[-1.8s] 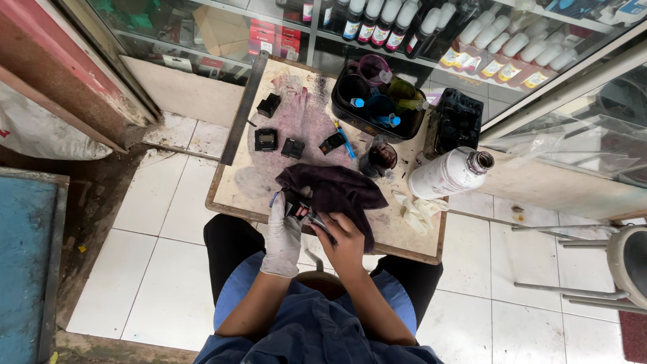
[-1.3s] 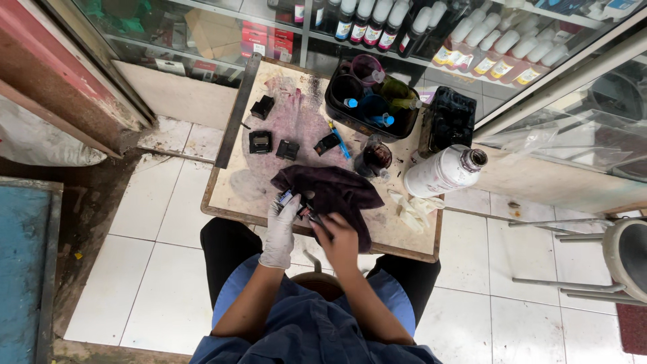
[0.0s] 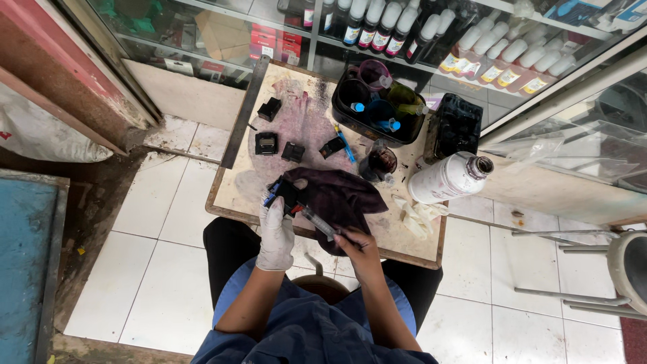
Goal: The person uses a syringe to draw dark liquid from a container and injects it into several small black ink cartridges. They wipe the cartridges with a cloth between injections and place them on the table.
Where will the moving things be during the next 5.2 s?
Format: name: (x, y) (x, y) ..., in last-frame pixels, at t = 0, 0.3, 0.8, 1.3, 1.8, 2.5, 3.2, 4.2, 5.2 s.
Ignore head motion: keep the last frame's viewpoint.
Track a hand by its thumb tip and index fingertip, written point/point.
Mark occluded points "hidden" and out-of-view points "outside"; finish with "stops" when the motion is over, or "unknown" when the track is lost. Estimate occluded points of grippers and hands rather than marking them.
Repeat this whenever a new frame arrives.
black ink cartridge with blue label: (282, 195) (281, 196) (281, 195) (282, 195) (283, 200) (262, 202) (269, 205) (315, 203) (282, 203)
clear plastic syringe: (321, 224) (322, 225) (322, 227) (321, 226) (318, 233) (520, 173) (470, 143) hidden (315, 226)
left hand: (285, 193)/(282, 181) (282, 198)/(277, 185) (282, 197)/(279, 187) (277, 201)/(275, 191) (283, 206)/(276, 188) (265, 210)/(255, 188) (271, 208)/(263, 195) (323, 205)/(317, 182) (273, 203)/(270, 195)
right hand: (335, 236)/(334, 233) (335, 236)/(333, 230) (334, 237)/(335, 231) (332, 237)/(332, 232) (330, 241)/(326, 242) (540, 173)/(526, 187) (474, 126)/(473, 127) (335, 199)/(330, 205) (311, 230)/(310, 216)

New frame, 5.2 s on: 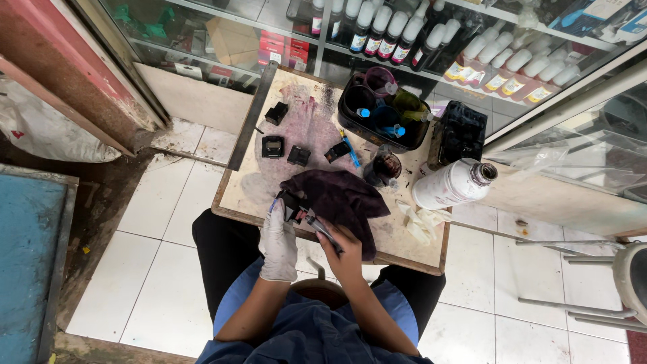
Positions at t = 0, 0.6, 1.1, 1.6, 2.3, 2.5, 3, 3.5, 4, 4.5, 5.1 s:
black ink cartridge with blue label: (289, 206) (296, 206) (320, 224) (329, 233) (327, 237) (321, 238) (312, 222) (307, 222) (311, 230) (308, 229) (306, 228)
clear plastic syringe: (321, 230) (328, 234) hidden hidden hidden (347, 242) (349, 227) (351, 228) (351, 236) stops
left hand: (280, 205)/(278, 198) (299, 211)/(293, 197) (334, 243)/(324, 200) (334, 224)/(341, 213) (339, 229)/(342, 209) (309, 241)/(314, 226) (298, 219)/(319, 204) (292, 216)/(311, 206) (297, 224)/(317, 213) stops
right hand: (318, 233)/(317, 219) (327, 235)/(324, 219) (329, 241)/(325, 239) (332, 246)/(327, 237) (339, 246)/(337, 239) (335, 242)/(332, 233) (367, 230)/(366, 216) (364, 235)/(363, 227) (366, 234)/(367, 235) (362, 233)/(371, 236) (360, 231)/(371, 235)

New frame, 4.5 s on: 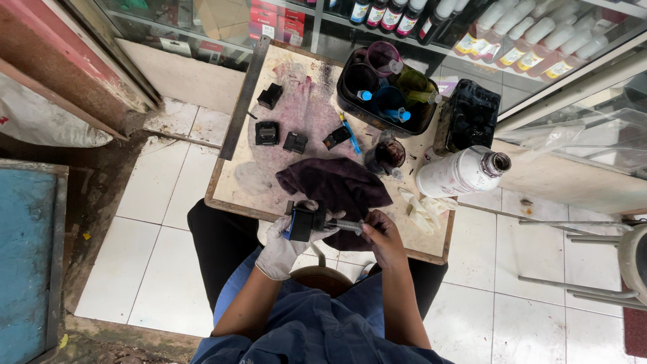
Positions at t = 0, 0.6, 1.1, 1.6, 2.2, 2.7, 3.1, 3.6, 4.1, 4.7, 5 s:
black ink cartridge with blue label: (303, 222) (301, 221) (309, 208) (278, 198) (279, 203) (287, 204) (310, 215) (313, 215) (318, 206) (320, 213) (323, 212)
clear plastic syringe: (348, 225) (346, 225) (356, 231) (550, 150) (488, 129) (547, 138) (374, 218) (346, 212) (373, 205) (335, 204) (344, 207)
left hand: (286, 218)/(313, 208) (287, 217)/(312, 207) (298, 192)/(319, 189) (274, 194)/(276, 181) (277, 197)/(282, 186) (281, 198)/(285, 185) (305, 203)/(317, 189) (315, 198)/(317, 189) (326, 200)/(318, 186) (338, 191)/(332, 190) (330, 191)/(331, 190)
right hand: (361, 223)/(370, 226) (359, 221)/(370, 226) (362, 239)/(367, 228) (593, 128)/(551, 146) (516, 94)/(495, 120) (559, 142)/(561, 125) (378, 224)/(383, 207) (358, 220)/(360, 204) (387, 213)/(383, 204) (337, 223)/(344, 208) (346, 219)/(352, 205)

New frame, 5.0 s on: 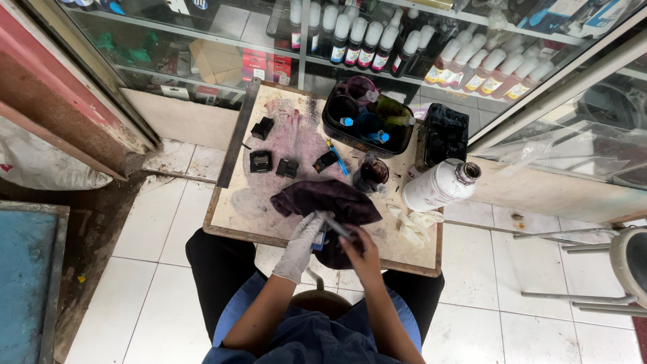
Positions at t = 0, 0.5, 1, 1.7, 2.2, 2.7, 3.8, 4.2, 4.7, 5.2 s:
black ink cartridge with blue label: (319, 236) (305, 218) (299, 222) (331, 234) (326, 235) (299, 220) (298, 217) (314, 220) (306, 216) (315, 220)
clear plastic syringe: (339, 229) (348, 235) (344, 238) (351, 237) (347, 239) (331, 245) (326, 244) (328, 230) (328, 229) (331, 235)
left hand: (325, 215)/(326, 214) (293, 200)/(320, 199) (283, 208)/(313, 201) (325, 218)/(325, 205) (338, 251)/(335, 218) (274, 214)/(293, 201) (279, 209)/(294, 197) (316, 218)/(319, 202) (292, 210)/(299, 197) (321, 216)/(313, 201)
right hand: (342, 239)/(347, 226) (354, 243)/(352, 231) (347, 245)/(347, 235) (316, 250)/(343, 235) (322, 248)/(341, 233) (329, 251)/(330, 244) (321, 246)/(321, 235) (327, 232)/(323, 234) (342, 224)/(337, 223) (337, 241)/(330, 227)

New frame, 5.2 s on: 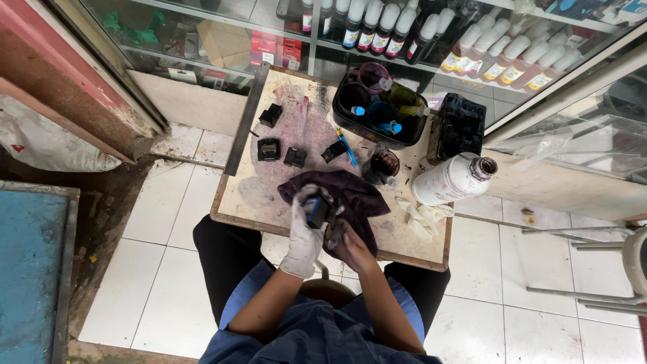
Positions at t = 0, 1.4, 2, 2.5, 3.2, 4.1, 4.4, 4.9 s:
black ink cartridge with blue label: (318, 209) (304, 201) (300, 201) (298, 198) (303, 190) (297, 186) stops
clear plastic syringe: (335, 224) (336, 226) (329, 225) (324, 220) (333, 212) stops
left hand: (325, 205)/(317, 190) (281, 194)/(295, 184) (278, 193)/(292, 182) (275, 188)/(296, 179) (275, 185)/(287, 169) (274, 178)/(288, 164) stops
right hand: (340, 231)/(334, 216) (333, 231)/(336, 217) (329, 227)/(328, 219) (333, 231)/(333, 210) (337, 223)/(337, 213) (339, 224)/(341, 226) (338, 222)/(342, 229) (337, 222)/(345, 233)

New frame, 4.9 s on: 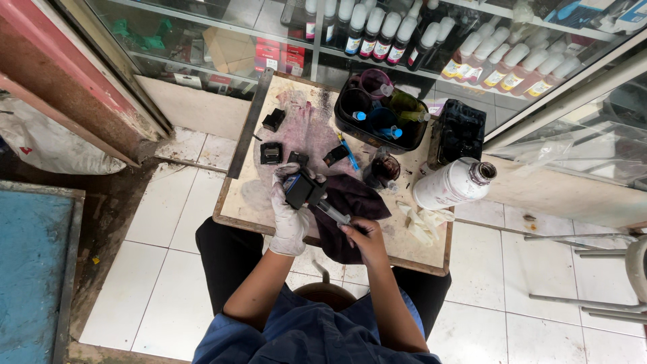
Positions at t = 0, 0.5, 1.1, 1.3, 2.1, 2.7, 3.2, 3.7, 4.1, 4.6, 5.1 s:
black ink cartridge with blue label: (302, 190) (298, 215) (263, 214) (261, 217) (267, 220) (270, 217) (295, 216) (324, 233) (341, 243) stops
clear plastic syringe: (335, 213) (333, 234) (401, 217) (423, 193) (472, 140) (539, 140) (397, 202) stops
left hand: (276, 182)/(291, 167) (278, 206)/(287, 202) (235, 213)/(248, 198) (236, 215)/(250, 201) (245, 215)/(259, 203) (296, 220)/(267, 197) (294, 214)/(295, 197) (331, 241)/(330, 202) (343, 241)/(341, 222) (344, 251)/(342, 231) (348, 253)/(338, 231)
right hand: (340, 225)/(348, 236) (343, 240)/(339, 231) (418, 221)/(414, 207) (459, 215)/(449, 178) (489, 122)/(484, 136) (563, 147)/(557, 146) (396, 219)/(394, 213) (351, 238)/(355, 215) (339, 233)/(345, 220) (345, 235)/(350, 229) (357, 229)/(355, 226)

